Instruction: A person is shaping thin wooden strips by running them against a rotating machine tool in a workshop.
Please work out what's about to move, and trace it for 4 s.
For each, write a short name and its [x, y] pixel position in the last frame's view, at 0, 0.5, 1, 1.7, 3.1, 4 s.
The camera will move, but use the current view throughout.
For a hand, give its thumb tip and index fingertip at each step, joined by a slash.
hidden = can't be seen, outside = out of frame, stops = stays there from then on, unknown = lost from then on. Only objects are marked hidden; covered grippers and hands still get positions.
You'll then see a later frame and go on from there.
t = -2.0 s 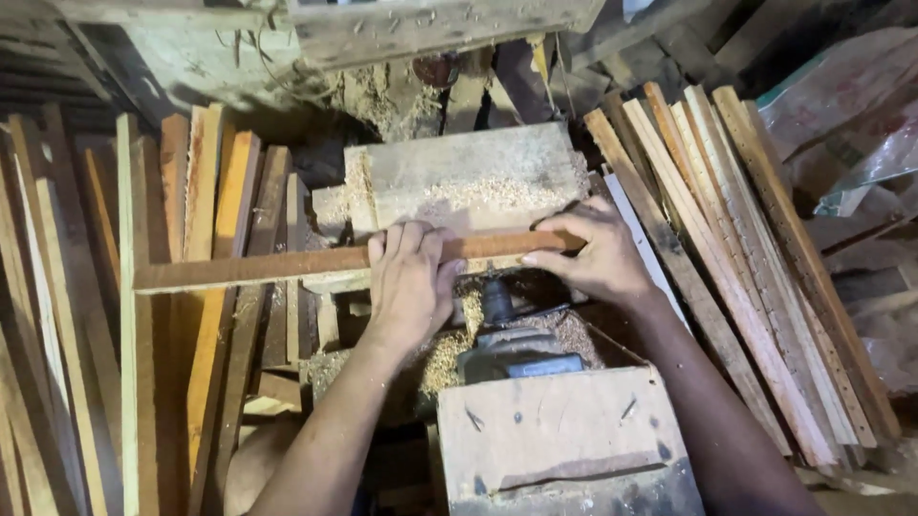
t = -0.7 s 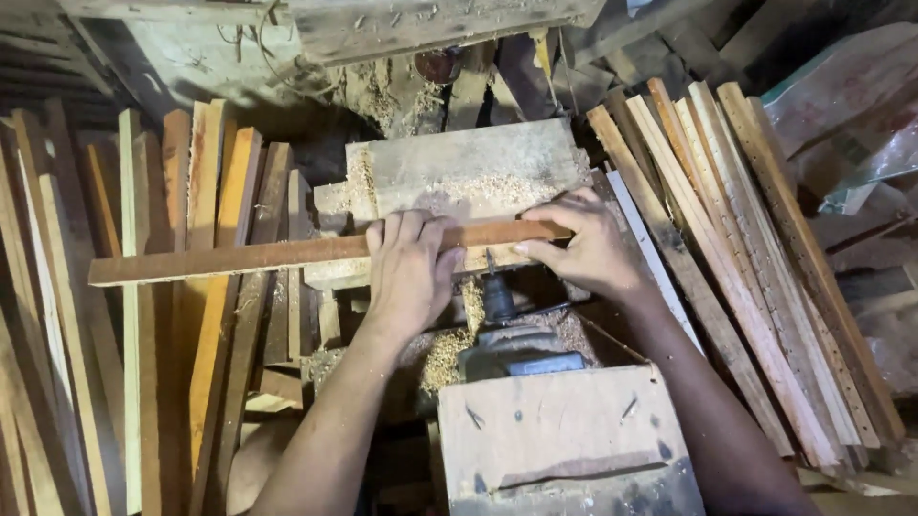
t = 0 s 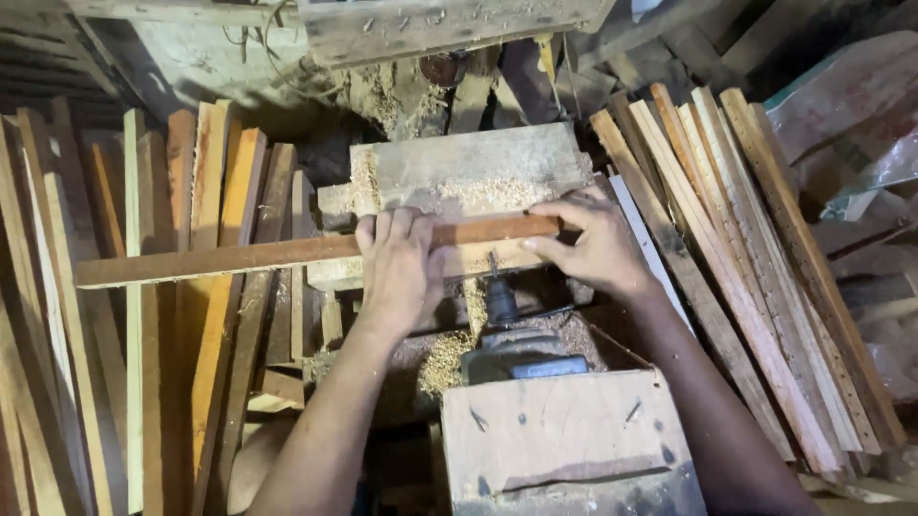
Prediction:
reddish-brown wooden strip: [318, 249] [309, 259] [289, 255] [271, 260] [315, 242] [683, 216]
left hand: [441, 257]/[434, 231] [461, 262]/[453, 239] [463, 264]/[457, 232] [448, 258]/[443, 231] [378, 264]/[366, 226] [709, 268]/[715, 253]
right hand: [529, 242]/[530, 215] [522, 261]/[528, 230] [518, 253]/[516, 225] [519, 245]/[512, 219] [540, 234]/[537, 204] [801, 367]/[820, 337]

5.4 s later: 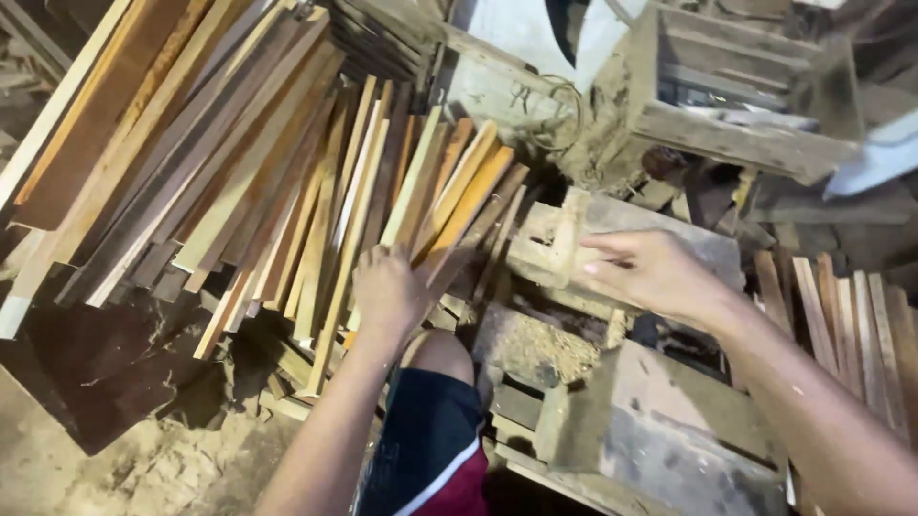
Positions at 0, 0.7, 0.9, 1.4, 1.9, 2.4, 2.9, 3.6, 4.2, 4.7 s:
tan-brown wooden strip: [406, 244] [437, 248] [483, 233] [560, 231] [725, 299] [799, 324] [818, 330] [818, 335] [798, 325] [790, 328]
left hand: [427, 272]/[402, 258] [458, 276]/[431, 273] [464, 249]/[463, 256] [472, 193]/[462, 183] [575, 253]/[568, 232] [627, 284]/[630, 270] [635, 290]/[640, 274] [637, 290]/[641, 279] [616, 286]/[621, 270] [603, 286]/[612, 269]
right hand: [592, 263]/[578, 228] [420, 254]/[452, 246] [461, 217]/[470, 236] [617, 252]/[613, 232] [756, 334]/[758, 305] [693, 311]/[709, 289] [695, 312]/[708, 294] [694, 317]/[706, 301] [704, 318]/[721, 296] [701, 321]/[718, 304]

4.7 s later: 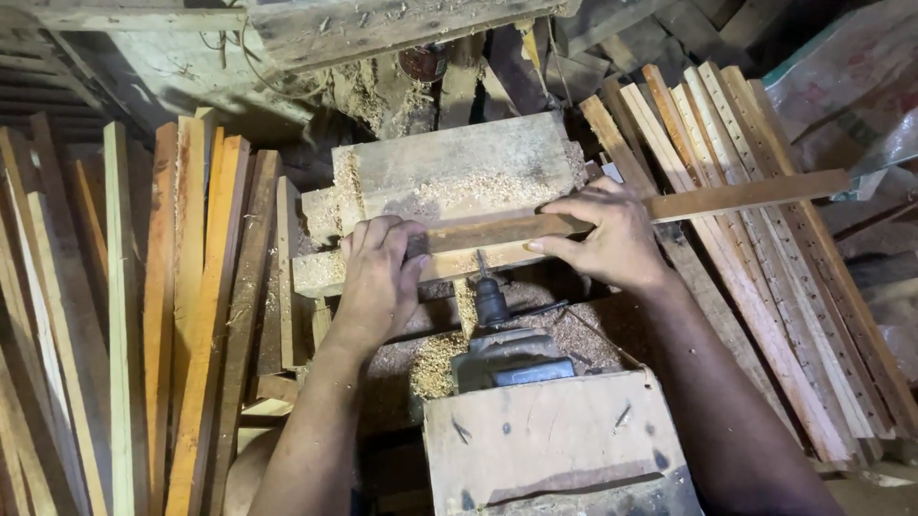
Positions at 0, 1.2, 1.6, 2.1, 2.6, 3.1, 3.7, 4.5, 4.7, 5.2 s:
tan-brown wooden strip: [631, 211] [629, 208] [634, 205] [641, 204] [640, 207] [627, 212] [613, 210] stops
left hand: [422, 263]/[420, 236] [416, 257]/[422, 231] [428, 257]/[434, 231] [429, 260]/[439, 234] [431, 263]/[442, 236] [435, 258]/[434, 227] [415, 262]/[410, 234] [418, 263]/[415, 238] [419, 267]/[415, 240] [423, 257]/[418, 230]
right hand: [542, 246]/[550, 217] [545, 241]/[550, 214] [557, 239]/[560, 209] [564, 241]/[567, 209] [565, 244]/[573, 212] [539, 245]/[548, 211] [550, 242]/[557, 212] [553, 248]/[560, 213] [548, 249]/[558, 214] [553, 241]/[560, 206]

